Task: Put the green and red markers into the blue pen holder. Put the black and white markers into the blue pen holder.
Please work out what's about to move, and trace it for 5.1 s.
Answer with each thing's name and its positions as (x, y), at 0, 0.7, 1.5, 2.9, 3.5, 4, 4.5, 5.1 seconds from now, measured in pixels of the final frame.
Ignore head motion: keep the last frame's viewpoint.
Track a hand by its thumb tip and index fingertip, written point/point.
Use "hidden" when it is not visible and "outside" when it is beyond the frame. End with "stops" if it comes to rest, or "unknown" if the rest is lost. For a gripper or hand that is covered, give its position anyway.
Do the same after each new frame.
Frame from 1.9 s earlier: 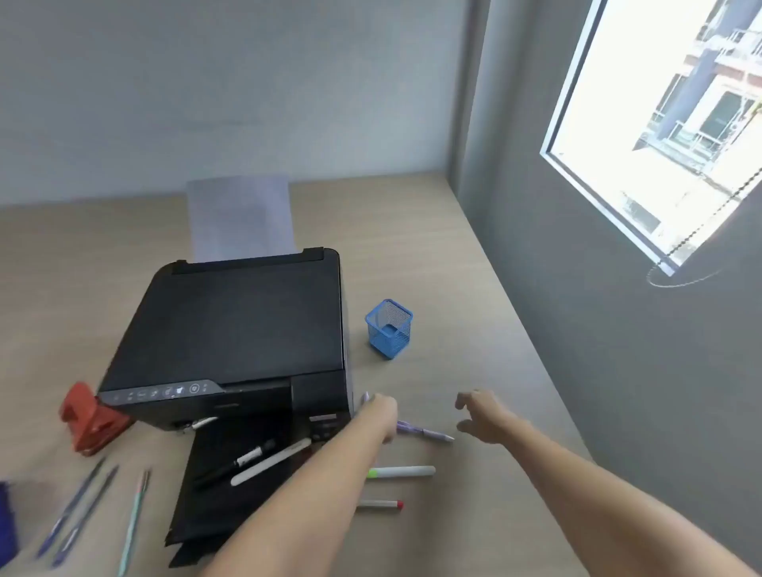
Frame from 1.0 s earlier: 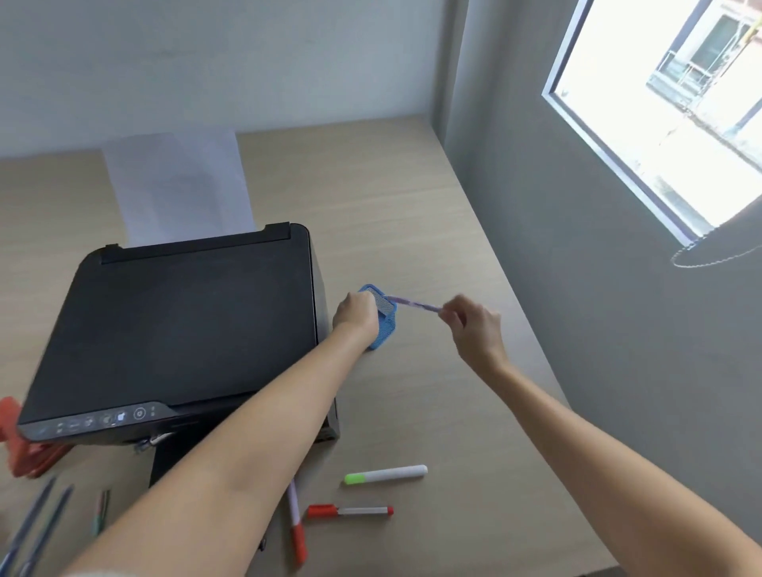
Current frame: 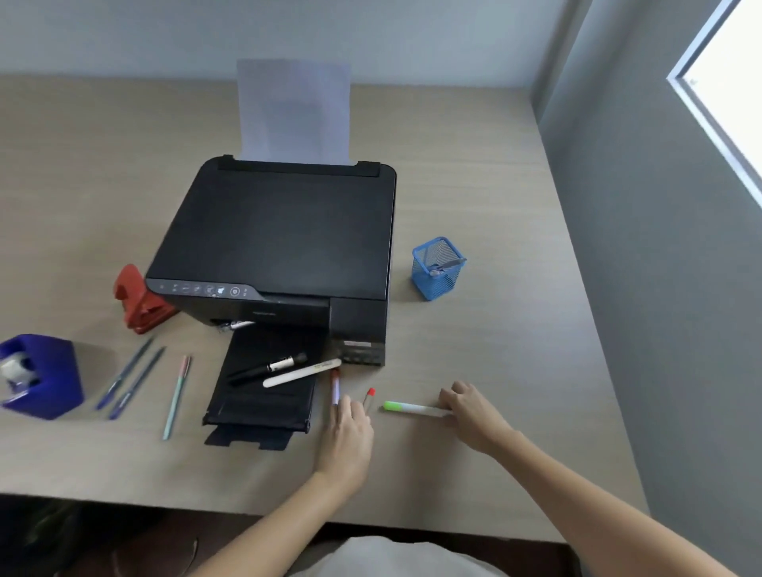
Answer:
white marker with green cap: (418, 409) (489, 283) hidden hidden hidden hidden hidden hidden
red-capped marker: (368, 401) (435, 321) (432, 258) stops
lilac marker with red cap: (336, 390) (430, 314) (427, 247) (415, 250) stops
black marker: (268, 369) (268, 369) hidden (165, 392) (130, 386) (312, 234) (377, 232) (430, 230)
white marker: (302, 372) (302, 372) (302, 372) (196, 364) (211, 361) (481, 210) (483, 219) (448, 258)
teal pen: (177, 396) (177, 396) hidden (191, 379) (165, 377) (330, 239) hidden hidden
marker with dark blue cap: (238, 325) (238, 325) (238, 325) (238, 325) (323, 288) (436, 238) (450, 242) (441, 230)
left hand: (360, 441)/(356, 436) (428, 332)/(428, 327) (435, 240)/(428, 238) (171, 412)/(157, 414) (127, 411)/(122, 423) (289, 255)/(307, 247) (420, 237)/(419, 238) (425, 216)/(428, 194)
right hand: (449, 419)/(446, 408) (526, 299)/(511, 295) (487, 271)/(474, 254) (216, 370)/(231, 356) (237, 366)/(241, 359) (475, 201)/(466, 202) (468, 222)/(465, 227) (477, 218)/(470, 214)

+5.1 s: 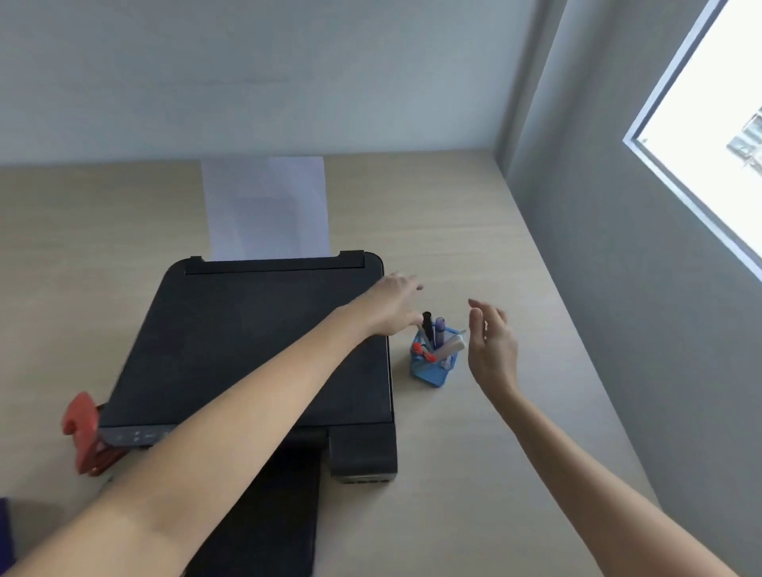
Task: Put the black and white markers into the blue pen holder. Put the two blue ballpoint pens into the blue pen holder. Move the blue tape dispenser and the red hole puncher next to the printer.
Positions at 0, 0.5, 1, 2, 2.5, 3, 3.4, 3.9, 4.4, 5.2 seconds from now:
blue ballpoint pen: (78, 534) (78, 534) (92, 515) (282, 324) (429, 333) hidden hidden hidden hidden hidden
blue ballpoint pen: (104, 535) (104, 535) (104, 535) (414, 346) (444, 343) hidden hidden hidden hidden hidden
blue mesh pen holder: (433, 358) (433, 358) (433, 358) (433, 358) (433, 358) (437, 351) (432, 325) stops
blue tape dispenser: (5, 535) (5, 535) (5, 535) (5, 535) (5, 535) (5, 535) (5, 535) (5, 535) (5, 535) outside
red hole puncher: (88, 434) (88, 434) (88, 434) (88, 434) (88, 434) (88, 434) (88, 434) (88, 434) (88, 434) (31, 451)
left hand: (421, 317)/(419, 288) (59, 428)/(68, 430) (66, 572)/(53, 554) (245, 324)/(246, 327) (418, 329)/(423, 331) (422, 309)/(413, 317) (406, 277)/(427, 303) (401, 250)/(393, 271) (59, 392)/(81, 397) outside
right hand: (477, 311)/(466, 304) (118, 360)/(108, 364) (100, 531)/(103, 543) (436, 373)/(418, 369) (455, 347)/(452, 339) (453, 352)/(441, 348) (447, 318)/(438, 316) (460, 279)/(456, 292) (144, 329)/(143, 330) (38, 444)/(38, 443)

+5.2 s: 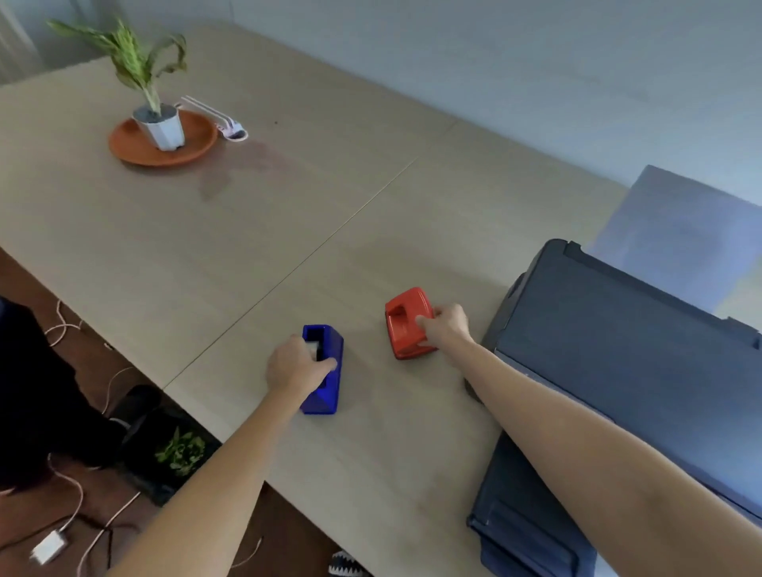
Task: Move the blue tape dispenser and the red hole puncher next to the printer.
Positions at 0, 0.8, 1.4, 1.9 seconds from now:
blue tape dispenser: (320, 369) outside outside outside
red hole puncher: (411, 322) outside outside outside
left hand: (334, 362)/(307, 355) outside outside outside/(760, 502)
right hand: (416, 321)/(416, 320) outside outside outside

